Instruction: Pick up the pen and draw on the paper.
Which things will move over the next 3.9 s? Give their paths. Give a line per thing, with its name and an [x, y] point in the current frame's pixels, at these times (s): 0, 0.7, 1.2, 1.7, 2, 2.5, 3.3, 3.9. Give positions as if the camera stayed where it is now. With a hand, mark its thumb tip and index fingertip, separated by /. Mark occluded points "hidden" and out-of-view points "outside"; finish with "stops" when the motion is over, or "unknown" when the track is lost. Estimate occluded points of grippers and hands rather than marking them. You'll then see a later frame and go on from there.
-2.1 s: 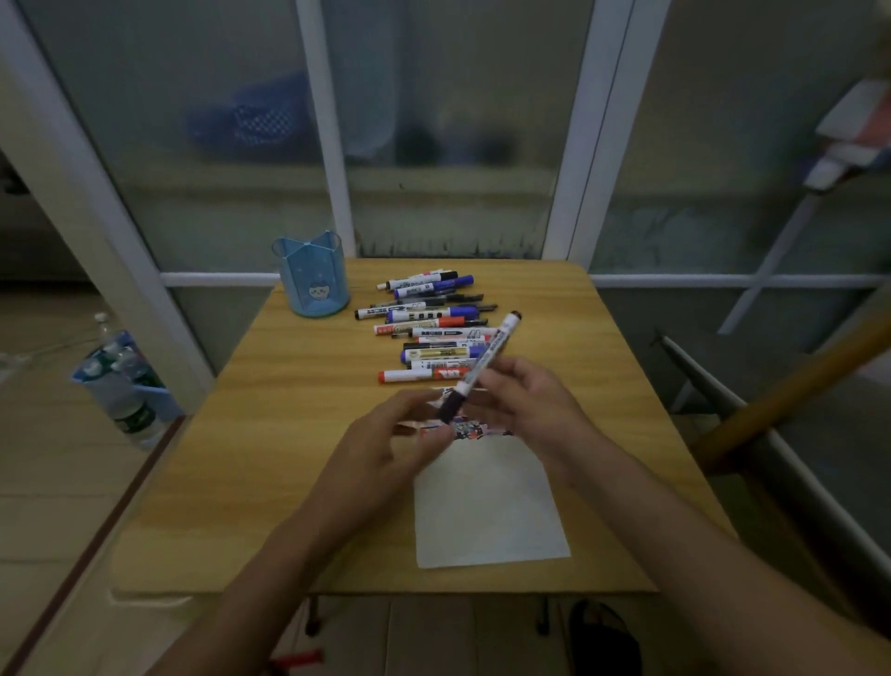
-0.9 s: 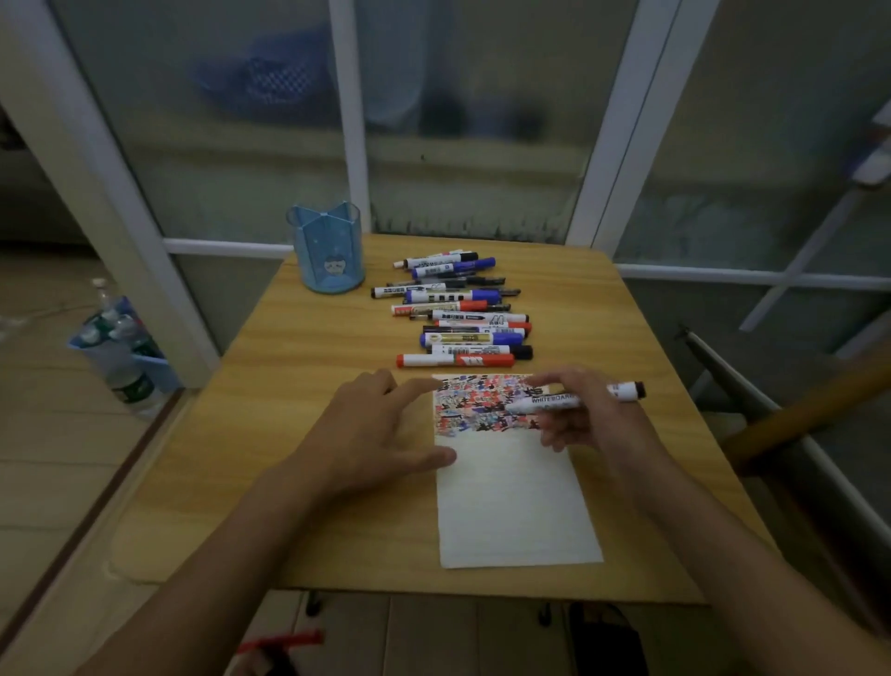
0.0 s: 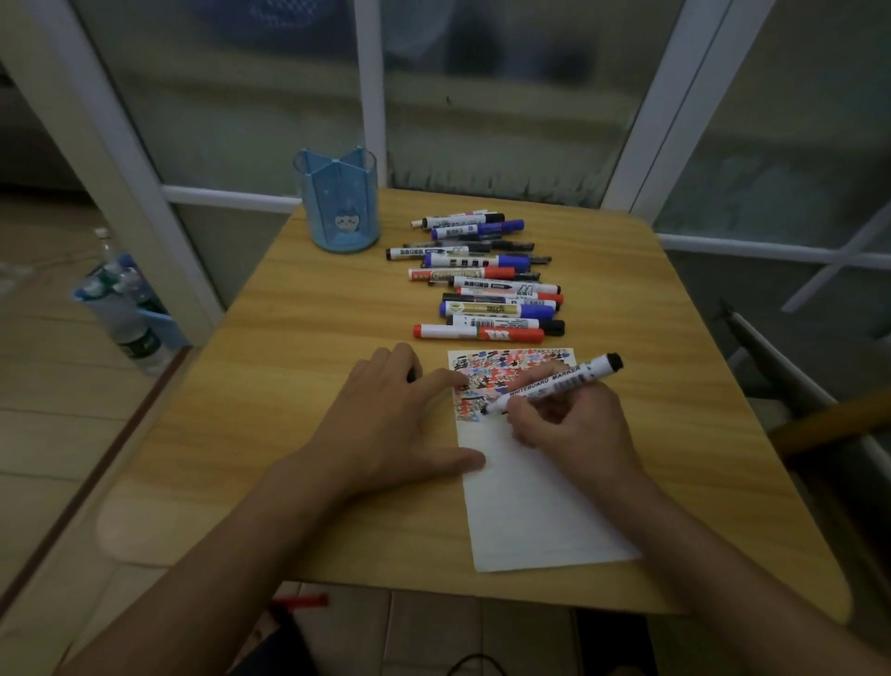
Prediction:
white marker with black cap: [551, 386] [544, 389] [543, 391] [557, 383] [578, 365] [577, 355] [554, 367] [546, 368]
left hand: [486, 452]/[469, 365] [486, 452]/[469, 366] [485, 452]/[470, 367] [486, 450]/[470, 365] [459, 387]/[457, 324] [462, 392]/[469, 318] [481, 399]/[495, 332] [485, 381]/[487, 371]
right hand: [508, 400]/[509, 393] [504, 408]/[505, 398] [503, 406]/[504, 396] [512, 397]/[515, 391] [532, 370]/[541, 363] [557, 351]/[549, 351] [544, 357]/[542, 367] [537, 361]/[531, 370]

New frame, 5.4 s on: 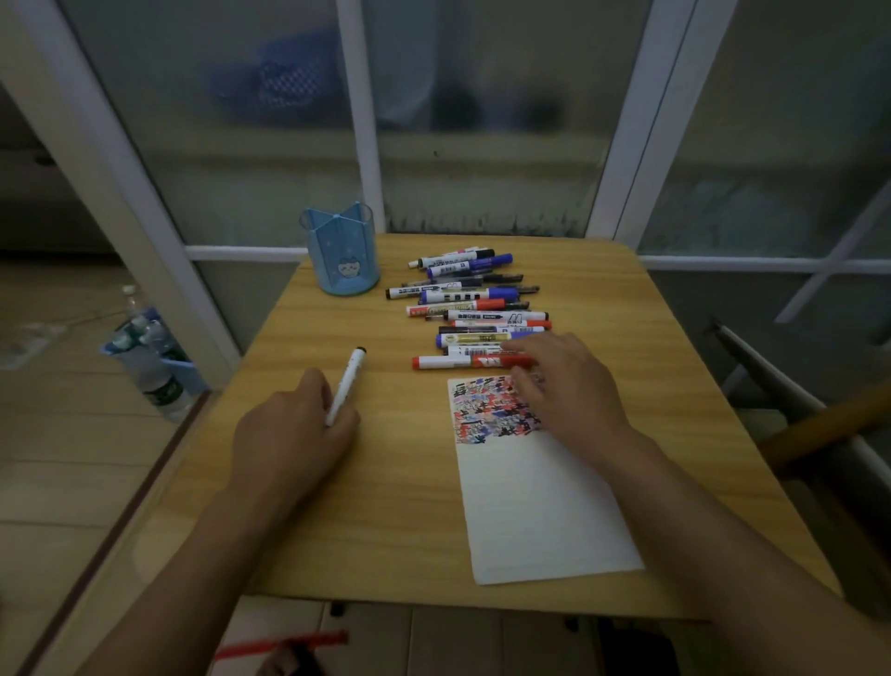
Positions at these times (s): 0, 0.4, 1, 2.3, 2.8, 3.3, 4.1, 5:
white marker with black cap: [340, 397] [348, 399] [360, 404] stops
red and white marker: [473, 361] [478, 363] [490, 354] [558, 366] [546, 383] [542, 390] [574, 385] [562, 400]
left hand: [350, 397]/[328, 400] [360, 393]/[336, 412] [366, 385]/[339, 399] [503, 359]/[505, 347] [500, 395]/[515, 395] [520, 395]/[520, 415] [491, 466]/[478, 393] [489, 467]/[470, 399]
right hand: [514, 364]/[504, 338] [518, 364]/[511, 339] [535, 358]/[530, 345] [535, 371]/[527, 368] [530, 378]/[510, 373] [521, 372]/[519, 389] [539, 392]/[529, 381] [509, 427]/[510, 416]

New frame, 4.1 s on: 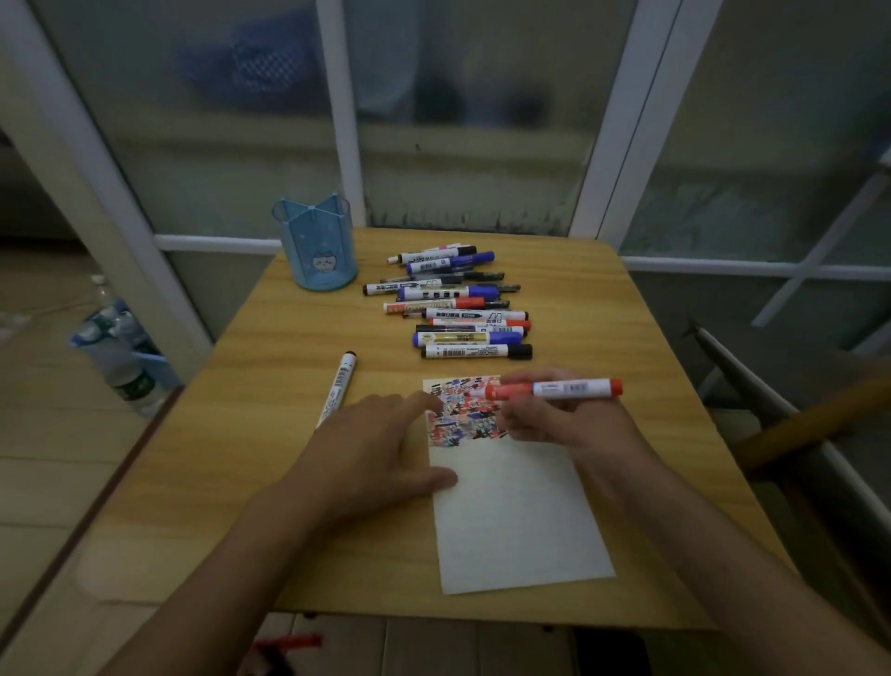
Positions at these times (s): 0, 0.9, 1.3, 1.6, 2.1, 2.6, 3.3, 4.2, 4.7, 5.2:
red and white marker: [548, 389] [538, 403] [537, 404] [536, 404] [544, 400] [570, 377] [542, 382] [512, 393] [508, 396] [488, 386]
left hand: [463, 471]/[453, 394] [462, 471]/[445, 401] [461, 471]/[445, 402] [461, 471]/[445, 401] [462, 470]/[445, 403] [432, 427]/[435, 374] [433, 416]/[432, 379] [445, 411]/[452, 378] [440, 412]/[447, 390] [466, 430]/[449, 411]
right hand: [514, 396]/[504, 384] [484, 429]/[485, 419] [482, 428]/[485, 417] [482, 428]/[484, 418] [487, 425]/[492, 417] [520, 377]/[511, 372] [507, 392]/[506, 378] [489, 401]/[490, 388] [482, 406]/[487, 401] [459, 385]/[461, 397]

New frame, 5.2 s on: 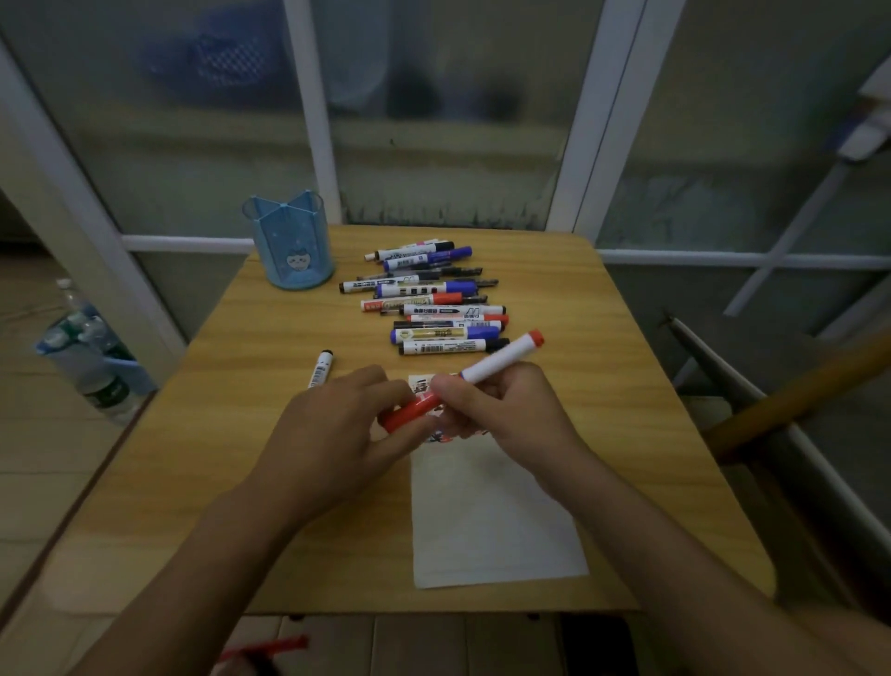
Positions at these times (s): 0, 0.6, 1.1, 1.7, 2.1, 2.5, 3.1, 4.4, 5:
red and white marker: [464, 381] [383, 380] [347, 396] [299, 387] [281, 386] [280, 386] [294, 355] [274, 397] [274, 397]
white marker with black cap and bold lettering: [454, 346] [454, 346] [454, 346] [454, 346] [454, 346] [457, 346] [480, 358] [477, 393] [523, 387]
left hand: [441, 424]/[426, 406] [398, 408]/[389, 322] [362, 410]/[353, 359] [310, 389]/[312, 344] [292, 390]/[292, 344] [298, 391]/[288, 341] [315, 389]/[308, 335] [462, 407]/[486, 384] [435, 457]/[434, 373]
right hand: [435, 380]/[438, 392] [446, 355]/[440, 417] [463, 372]/[456, 418] [478, 368]/[473, 396] [497, 354]/[489, 330] [504, 354]/[491, 325] [517, 354]/[510, 344] [461, 371]/[466, 415] [511, 359]/[477, 388]

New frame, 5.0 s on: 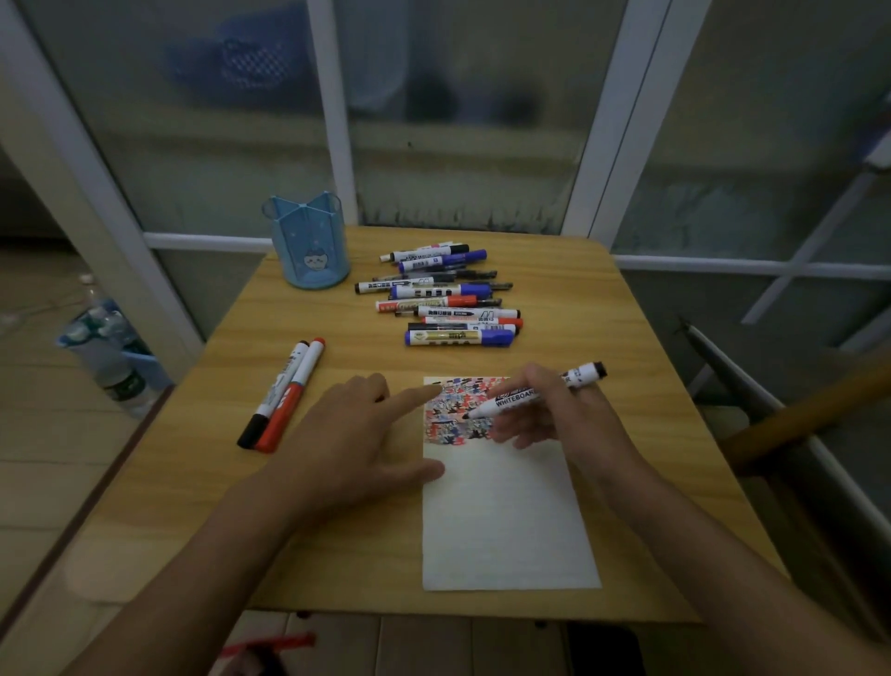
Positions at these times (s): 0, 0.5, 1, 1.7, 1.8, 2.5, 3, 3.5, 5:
white marker with black cap and bold lettering: [537, 392] [525, 411] [523, 414] [521, 413] [523, 414] [524, 415] [553, 388] [527, 381] [478, 401]
left hand: [448, 460]/[449, 375] [450, 485]/[443, 399] [449, 482]/[441, 399] [447, 483]/[439, 400] [449, 482]/[441, 399] [449, 480]/[442, 398] [441, 440]/[438, 369] [417, 414]/[438, 354] [427, 422]/[429, 400]
right hand: [526, 363]/[492, 391] [484, 429]/[483, 423] [485, 429]/[483, 426] [484, 428]/[482, 426] [483, 431]/[483, 428] [483, 431]/[483, 431] [505, 399]/[506, 387] [502, 386]/[501, 383] [458, 411]/[455, 398]

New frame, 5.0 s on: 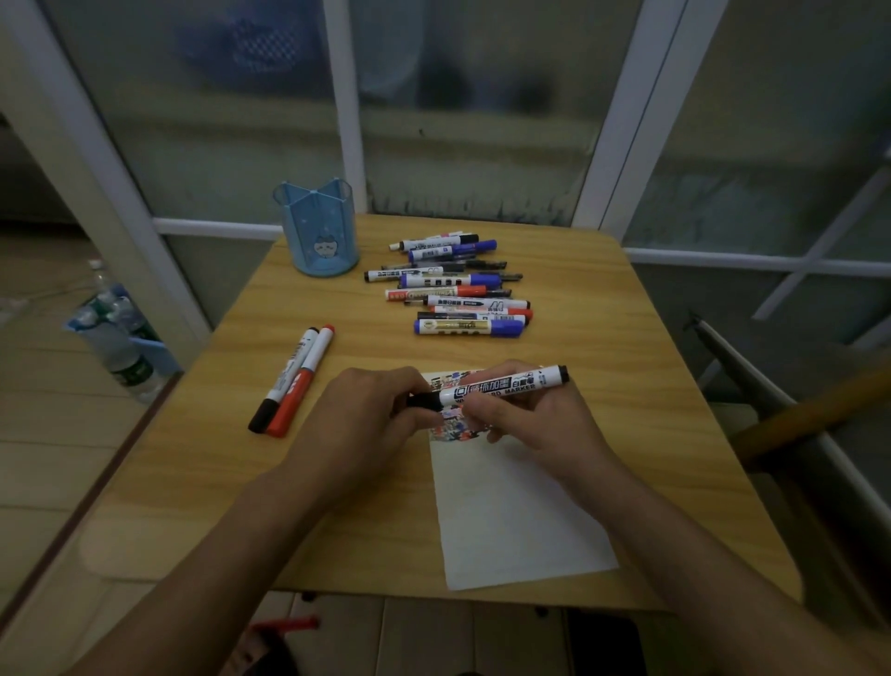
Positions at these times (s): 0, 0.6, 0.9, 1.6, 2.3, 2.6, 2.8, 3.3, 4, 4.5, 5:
white marker with black cap and bold lettering: [490, 389] [466, 380] [449, 381] [358, 374] [340, 378] [330, 372] [325, 361] [326, 366] [318, 382] stops
blue-capped marker with gold label: [468, 326] [468, 326] [468, 326] [468, 326] [496, 343] [500, 335] [500, 334] [488, 339] [441, 339] [498, 383] [501, 384]
left hand: [437, 410]/[439, 389] [459, 415]/[449, 395] [444, 411]/[430, 404] [366, 379]/[330, 386] [347, 376]/[324, 317] [340, 372]/[326, 320] [331, 369]/[320, 323] [346, 370]/[321, 319] [455, 363]/[456, 345] [483, 392]/[483, 394] [492, 394]/[489, 394]
right hand: [469, 400]/[466, 386] [445, 382]/[446, 387] [427, 384]/[431, 391] [504, 350]/[494, 311] [521, 350]/[513, 328] [525, 346]/[517, 324] [523, 347]/[516, 324] [515, 351]/[503, 328] [480, 368]/[461, 359] [470, 370]/[488, 412] [475, 370]/[488, 410]

